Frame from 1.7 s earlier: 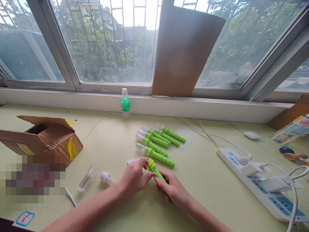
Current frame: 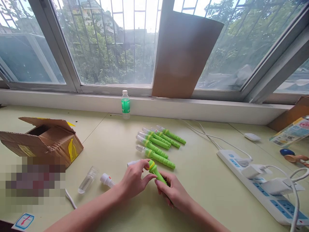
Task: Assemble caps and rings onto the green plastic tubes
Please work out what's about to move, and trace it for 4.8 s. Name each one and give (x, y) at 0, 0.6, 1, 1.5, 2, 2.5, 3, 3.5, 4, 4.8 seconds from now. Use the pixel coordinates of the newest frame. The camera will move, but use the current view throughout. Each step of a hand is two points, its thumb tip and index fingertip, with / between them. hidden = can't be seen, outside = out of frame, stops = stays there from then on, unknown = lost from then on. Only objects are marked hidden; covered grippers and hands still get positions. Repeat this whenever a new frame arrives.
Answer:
left hand: (154, 176)/(150, 168) (154, 176)/(150, 169) (154, 176)/(149, 172) (152, 173)/(151, 168) (153, 174)/(150, 170) (152, 171)/(149, 169) stops
right hand: (154, 179)/(153, 185) (154, 180)/(151, 181) (154, 182)/(152, 182) (156, 179)/(153, 183) (156, 180)/(154, 184) (156, 177)/(158, 180) (157, 173)/(156, 182) (157, 174)/(157, 184) (155, 178)/(155, 175) (156, 176)/(151, 173)

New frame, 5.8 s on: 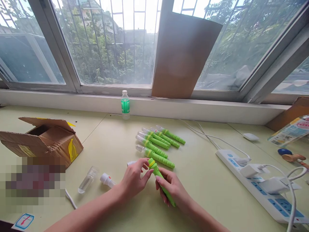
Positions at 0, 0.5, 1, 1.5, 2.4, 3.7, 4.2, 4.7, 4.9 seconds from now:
right hand: (156, 176)/(151, 173) (156, 176)/(154, 179) (156, 176)/(153, 177) (156, 176)/(153, 178) (155, 176)/(151, 176) (154, 176)/(151, 176) (154, 177)/(151, 177) (153, 178)/(149, 179) (152, 180)/(148, 178)

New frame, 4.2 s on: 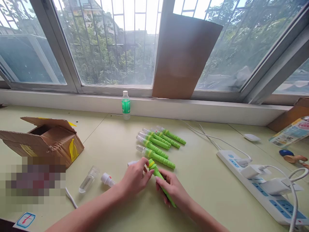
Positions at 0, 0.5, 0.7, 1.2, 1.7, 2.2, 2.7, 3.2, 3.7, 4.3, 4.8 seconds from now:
green plastic tube with yellow ring: (162, 182) (160, 179) stops
right hand: (155, 177)/(151, 177) (153, 179)/(150, 179) (153, 180)/(148, 178) (155, 176)/(152, 183) (156, 176)/(151, 182) (156, 177)/(156, 175) (156, 177)/(154, 172) (158, 174)/(152, 173) (157, 176)/(158, 174) (157, 178)/(157, 179) (159, 174)/(156, 184)

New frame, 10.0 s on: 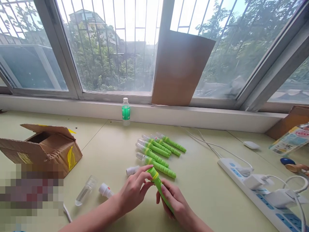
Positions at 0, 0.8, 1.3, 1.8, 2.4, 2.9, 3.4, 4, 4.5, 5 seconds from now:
green plastic tube with yellow ring: (161, 188) (161, 190) (159, 188) (163, 186) (162, 185) (159, 186) (159, 188) (161, 189) (166, 185) (167, 185)
white nozzle cap with clear cover: (133, 171) (133, 171) (133, 171) (137, 167) (141, 163) (142, 168) (145, 169) (147, 168) (160, 158) (159, 157)
left hand: (150, 182)/(152, 182) (151, 183)/(151, 183) (153, 185)/(148, 187) (148, 176)/(145, 174) (141, 168)/(143, 157) (142, 168)/(141, 162) (146, 171)/(145, 160) (149, 173)/(147, 159) (111, 146)/(121, 142) (120, 151)/(129, 146)
right hand: (160, 185)/(156, 190) (160, 186)/(155, 189) (157, 189)/(153, 190) (164, 181)/(156, 184) (162, 182)/(156, 181) (158, 189)/(155, 183) (159, 189)/(154, 192) (156, 192)/(156, 194) (166, 182)/(163, 189) (166, 181)/(164, 189)

